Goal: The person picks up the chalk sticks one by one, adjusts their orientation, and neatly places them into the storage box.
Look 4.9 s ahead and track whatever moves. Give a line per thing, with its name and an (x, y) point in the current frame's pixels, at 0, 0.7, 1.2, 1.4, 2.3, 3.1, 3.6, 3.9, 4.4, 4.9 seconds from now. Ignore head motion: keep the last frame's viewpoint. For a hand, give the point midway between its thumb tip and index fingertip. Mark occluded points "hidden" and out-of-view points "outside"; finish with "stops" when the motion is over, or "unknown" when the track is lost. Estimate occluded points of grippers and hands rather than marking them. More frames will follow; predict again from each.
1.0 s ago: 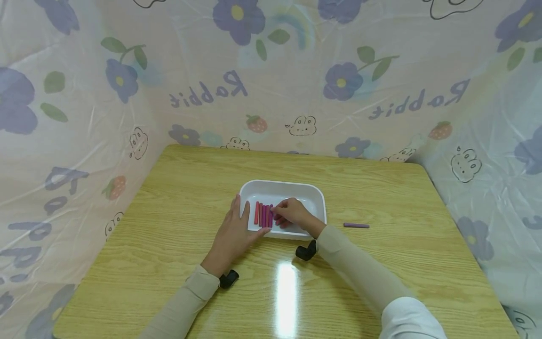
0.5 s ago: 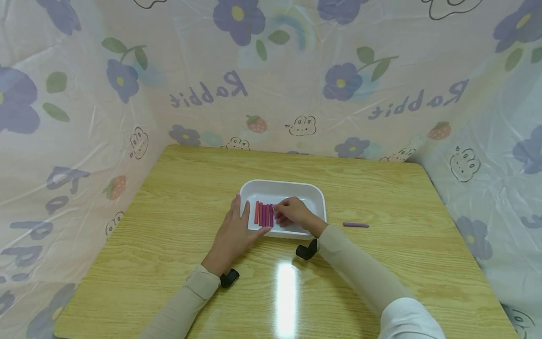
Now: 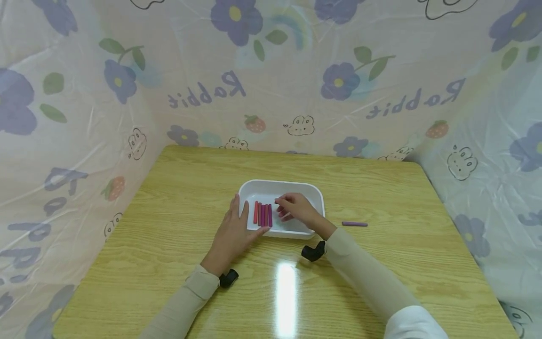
right hand: (278, 203) (312, 196) (337, 200) (346, 206) (358, 220) (350, 222) (349, 224) stops

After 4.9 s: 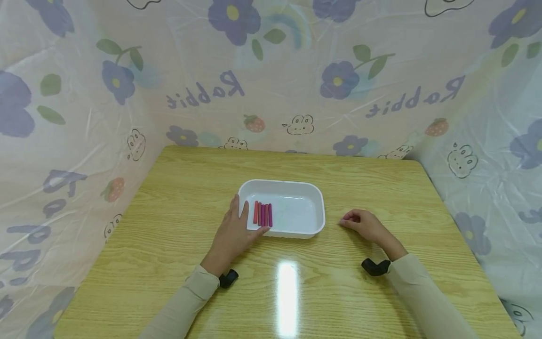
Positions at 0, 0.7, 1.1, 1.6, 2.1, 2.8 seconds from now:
purple chalk stick: (346, 224) (346, 223) (341, 218) (331, 213) (305, 209) (275, 216)
right hand: (346, 223) (342, 214) (338, 206) (330, 200) (307, 196) (277, 204)

